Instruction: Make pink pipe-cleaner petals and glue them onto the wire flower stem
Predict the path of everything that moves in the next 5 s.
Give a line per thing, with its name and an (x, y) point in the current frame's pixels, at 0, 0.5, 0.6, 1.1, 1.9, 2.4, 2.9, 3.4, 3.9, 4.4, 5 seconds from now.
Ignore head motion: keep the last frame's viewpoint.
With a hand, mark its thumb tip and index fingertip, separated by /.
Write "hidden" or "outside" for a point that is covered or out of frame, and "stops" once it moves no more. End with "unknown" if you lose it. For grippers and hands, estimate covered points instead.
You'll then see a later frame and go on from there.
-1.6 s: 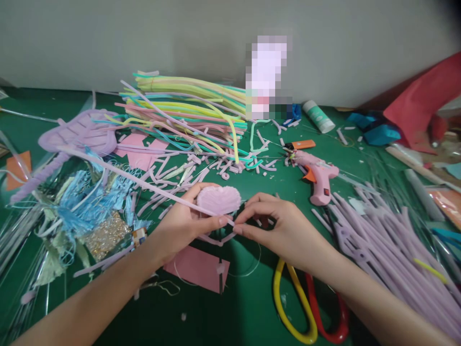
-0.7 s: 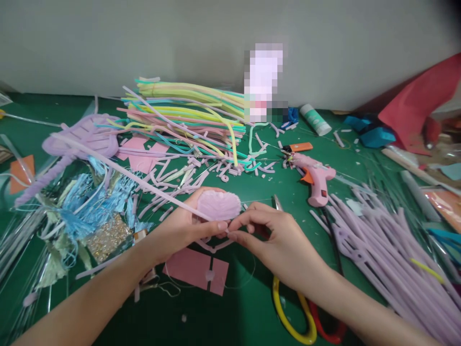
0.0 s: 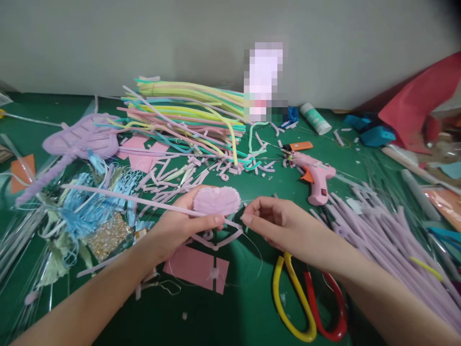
pink pipe-cleaner petal on wire stem: (217, 202) (224, 210) (224, 211) (232, 210) (244, 194) (242, 196) (241, 198) (240, 199) (242, 201) (249, 208) (247, 194)
long pink pipe cleaner: (151, 203) (130, 208) (133, 216) (120, 215) (176, 184) (178, 168) (210, 291) (183, 255) (206, 243) (229, 241) (190, 181)
left hand: (223, 219)/(218, 194) (226, 219)/(228, 197) (228, 224)/(231, 197) (234, 231)/(233, 219) (153, 149)/(169, 160) (171, 142)/(186, 151) (225, 231)/(221, 233) (226, 192)/(216, 199) (222, 209)/(222, 214) (208, 200)/(210, 209) (150, 159)/(154, 159)
right hand: (239, 219)/(244, 225) (235, 230)/(250, 234) (233, 233)/(247, 235) (231, 235)/(219, 226) (237, 206)/(239, 206) (236, 210)/(236, 210) (233, 217)/(234, 213) (236, 222)/(235, 215) (240, 223)/(236, 220) (255, 236)/(245, 236) (247, 215)/(243, 215)

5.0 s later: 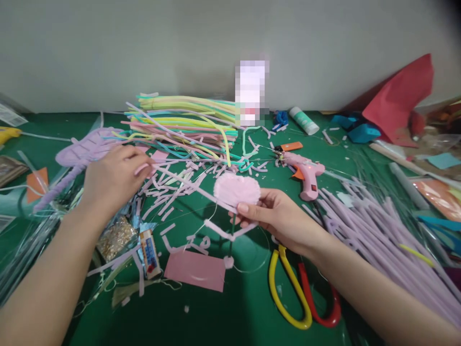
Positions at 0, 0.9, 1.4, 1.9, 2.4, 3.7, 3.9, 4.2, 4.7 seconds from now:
pink pipe-cleaner petal on wire stem: (237, 190) (227, 206) (226, 204) (224, 205) (225, 210) (223, 212) (221, 212) (217, 206) (218, 202)
long pink pipe cleaner: (187, 183) (200, 214) (198, 213) (195, 214) (196, 221) (234, 232) (235, 233) (230, 222) hidden
pink hot glue gun: (305, 169) (305, 169) (305, 169) (305, 169) (305, 169) (305, 169) (305, 167) (300, 165) (311, 182)
left hand: (151, 165)/(156, 166) (227, 228)/(221, 211) (225, 226)/(225, 206) (225, 229)/(224, 209) (225, 234)/(222, 211) (233, 234)/(229, 209) (234, 236)/(230, 209) (228, 227)/(221, 195) (234, 222)/(227, 197)
right hand: (237, 208)/(235, 210) (227, 237)/(219, 212) (228, 234)/(220, 221) (229, 239)/(220, 223) (237, 234)/(242, 231) (296, 191)/(306, 200) (299, 180)/(315, 190) (300, 180)/(307, 187) (294, 203)/(314, 204)

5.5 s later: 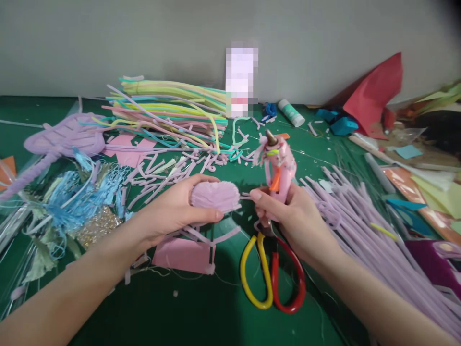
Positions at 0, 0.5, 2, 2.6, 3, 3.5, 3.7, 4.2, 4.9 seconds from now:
pink pipe-cleaner petal on wire stem: (215, 197) (218, 204) (214, 200) (214, 199) (215, 199) (215, 199) (215, 199) (214, 200) (220, 206)
pink hot glue gun: (281, 165) (264, 162) (292, 199) (291, 199) (292, 198) (292, 198) (292, 198) (319, 160) (298, 173)
left hand: (229, 213)/(221, 183) (234, 227)/(226, 196) (226, 221)/(220, 197) (227, 220)/(220, 201) (228, 220)/(221, 198) (227, 220)/(217, 190) (226, 220)/(217, 190) (227, 222)/(220, 200) (230, 235)/(229, 198)
right hand: (248, 194)/(261, 200) (232, 197)/(249, 194) (282, 209)/(305, 218) (281, 208)/(300, 215) (281, 208)/(299, 215) (282, 209)/(300, 216) (282, 209)/(297, 213) (299, 177)/(319, 186) (232, 245)/(232, 243)

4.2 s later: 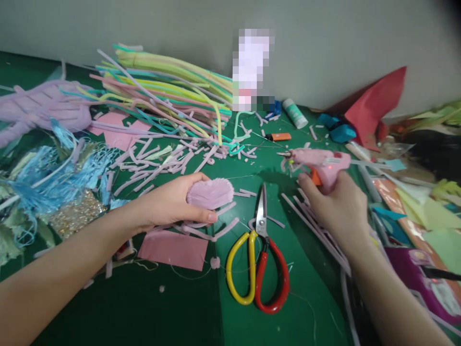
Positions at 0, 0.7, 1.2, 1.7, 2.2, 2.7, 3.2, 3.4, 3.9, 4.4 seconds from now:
pink pipe-cleaner petal on wire stem: (211, 194) (218, 201) (224, 202) (215, 207) stops
long pink pipe cleaner: (225, 209) (233, 222) (235, 223) (232, 222) (226, 222) (226, 225) (232, 222) (200, 235) stops
pink hot glue gun: (322, 163) (301, 173) stops
left hand: (224, 218)/(216, 194) (227, 232)/(226, 194) (233, 233)/(229, 191) (225, 231)/(222, 191) (223, 226)/(220, 200) (228, 230)/(224, 211) (232, 230)/(223, 227) (230, 228)/(220, 231) (228, 225)/(217, 230) (232, 225)/(220, 233)
right hand: (298, 179)/(316, 189) (228, 243)/(226, 240) (222, 251)/(220, 261) (210, 262)/(210, 265) (235, 223)/(227, 232) (238, 223)/(242, 227) (241, 222)/(243, 232) (249, 223)/(246, 234) (255, 217)/(245, 216) (230, 225)/(225, 220)

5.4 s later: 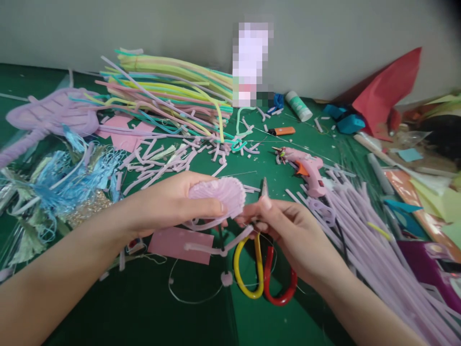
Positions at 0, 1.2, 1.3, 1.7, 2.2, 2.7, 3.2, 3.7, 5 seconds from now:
pink pipe-cleaner petal on wire stem: (218, 197) (164, 135) (153, 134) (190, 196) (197, 205) (188, 208) (157, 189) (181, 199) (205, 216)
long pink pipe cleaner: (205, 226) (187, 159) (188, 151) (215, 167) (216, 180) (222, 189) (218, 196) (236, 164) (235, 213)
pink hot glue gun: (306, 166) (306, 166) (306, 166) (306, 166) (306, 166) (306, 166) (306, 166) (311, 164) (301, 191)
pink paper rectangle: (181, 245) (187, 229) (188, 215) (194, 189) (201, 160) (209, 153) (248, 212) (204, 160) (208, 162)
left hand: (233, 208)/(229, 214) (176, 128)/(183, 135) (165, 126)/(176, 125) (205, 197)/(201, 174) (207, 199)/(198, 188) (187, 190)/(185, 188) (155, 169)/(157, 167) (186, 184)/(180, 179) (212, 207)/(209, 198)
right hand: (249, 203)/(238, 215) (434, 138)/(389, 132) unknown

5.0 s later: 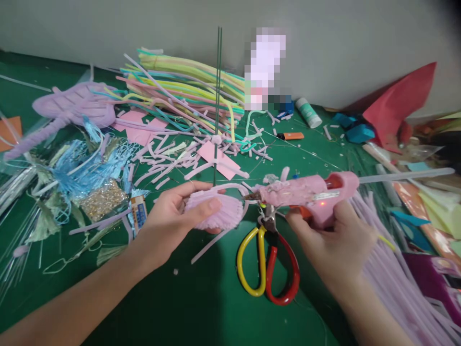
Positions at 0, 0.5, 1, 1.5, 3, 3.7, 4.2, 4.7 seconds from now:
long pink pipe cleaner: (243, 210) (243, 210) (245, 210) (245, 211) (273, 259) (272, 261) (271, 263) (269, 266)
pink hot glue gun: (310, 193) (307, 194) (312, 193) (310, 195) (323, 188) stops
left hand: (223, 201)/(219, 193) (222, 200)/(219, 191) (224, 201)/(219, 192) (224, 201)/(220, 193) (221, 200)/(212, 190) (218, 192)/(219, 194) (217, 197)/(218, 193) (224, 197)/(216, 191)
right hand: (297, 207)/(323, 227) (296, 209)/(323, 231) (299, 207)/(325, 231) (298, 208)/(324, 231) (246, 204)/(234, 205) (245, 206)/(234, 207) (244, 208)/(235, 210) (242, 211)/(234, 212)

